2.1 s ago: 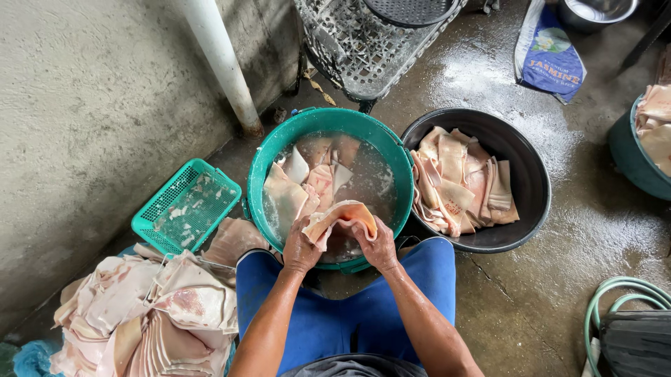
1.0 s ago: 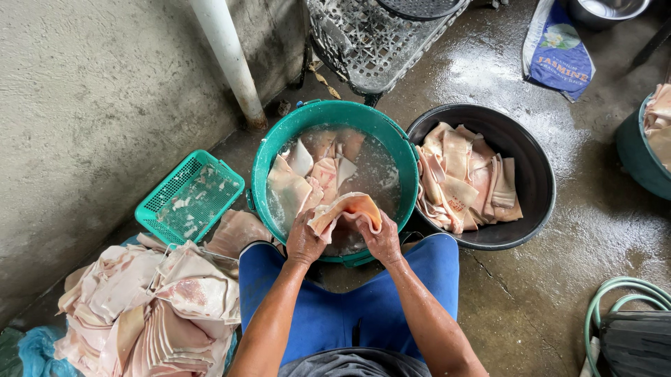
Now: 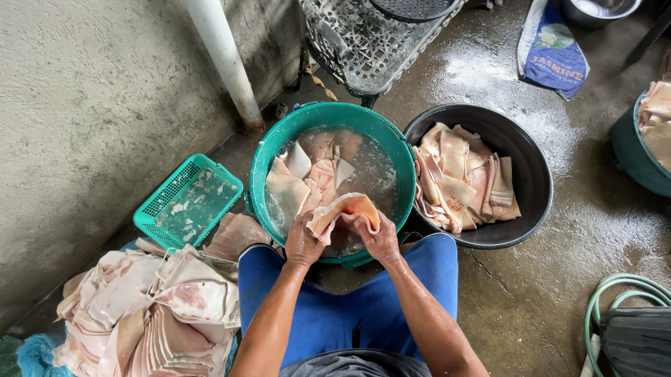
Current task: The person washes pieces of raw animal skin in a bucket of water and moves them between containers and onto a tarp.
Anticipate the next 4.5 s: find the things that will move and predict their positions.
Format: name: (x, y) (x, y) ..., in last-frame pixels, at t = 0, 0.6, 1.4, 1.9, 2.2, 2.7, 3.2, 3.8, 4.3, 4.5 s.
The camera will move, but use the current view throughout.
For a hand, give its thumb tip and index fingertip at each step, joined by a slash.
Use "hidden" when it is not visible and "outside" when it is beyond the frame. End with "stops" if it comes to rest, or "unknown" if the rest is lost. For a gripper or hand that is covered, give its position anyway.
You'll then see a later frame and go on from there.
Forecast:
folded pink skin sheets with red stamp: (344, 210) (346, 211) (344, 208) (443, 168) (506, 152) (496, 167) (491, 155) (476, 144) stops
pale pink skin sheet with red marks: (322, 177) (322, 177) (322, 177) (322, 177) hidden hidden hidden hidden (334, 183) (329, 192)
left hand: (331, 224)/(320, 213) (332, 225)/(323, 214) (328, 222)/(332, 217) (429, 163)/(433, 154) (502, 138)/(504, 128) (502, 155)/(504, 153) (490, 165)/(497, 147) (461, 136)/(460, 138) (332, 239)/(312, 203) (334, 241)/(312, 207)
right hand: (358, 223)/(359, 213) (359, 223)/(362, 213) (361, 221)/(363, 214) (459, 189)/(460, 183) (511, 174)/(514, 168) (508, 180)/(511, 178) (500, 164)/(521, 159) (488, 154)/(484, 149) (340, 203)/(349, 181) (328, 216)/(339, 195)

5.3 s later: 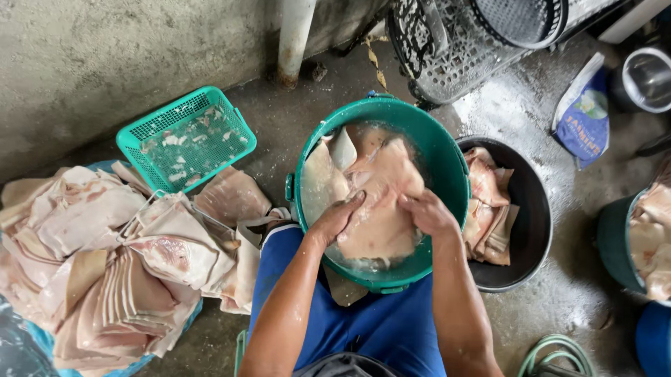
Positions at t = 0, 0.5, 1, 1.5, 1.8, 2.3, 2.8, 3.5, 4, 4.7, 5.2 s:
pale pink skin sheet with red marks: (380, 204) (347, 195) (339, 187) (375, 195) (352, 194) (342, 196) (353, 207) (343, 205) (340, 212) (358, 202) (353, 154)
left hand: (359, 195)/(368, 207) (313, 198)/(305, 205) (330, 217)/(334, 214) (340, 180)/(343, 185) (331, 187)/(333, 188) (324, 206)/(324, 209) (341, 198)/(333, 197) (316, 194)/(326, 199) (316, 203)/(328, 200) (331, 185)/(356, 191) (315, 186)/(322, 188)
right hand: (403, 202)/(399, 195) (340, 200)/(339, 182) (352, 211)/(356, 191) (404, 194)/(398, 177) (378, 193)/(391, 182) (338, 201)/(350, 173) (371, 211)/(372, 198) (348, 183)/(356, 158) (337, 215)/(327, 193) (361, 189)/(356, 175) (372, 174)/(387, 164)

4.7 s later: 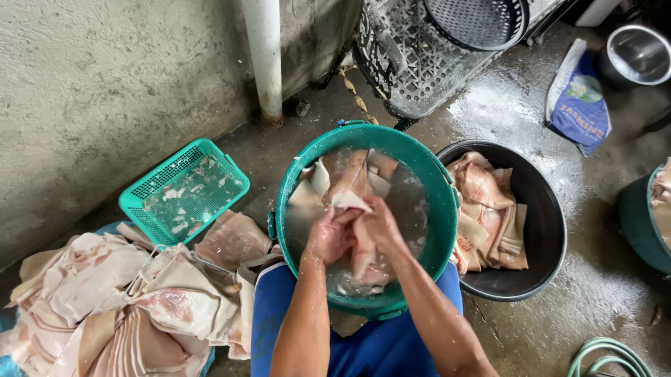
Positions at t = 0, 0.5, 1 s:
pale pink skin sheet with red marks: (356, 220) (349, 173) (349, 173)
left hand: (327, 205)/(354, 209) (314, 207)/(322, 207) (335, 203)/(347, 214)
right hand: (357, 207)/(352, 194) (369, 191)/(385, 179) (376, 223)/(375, 214)

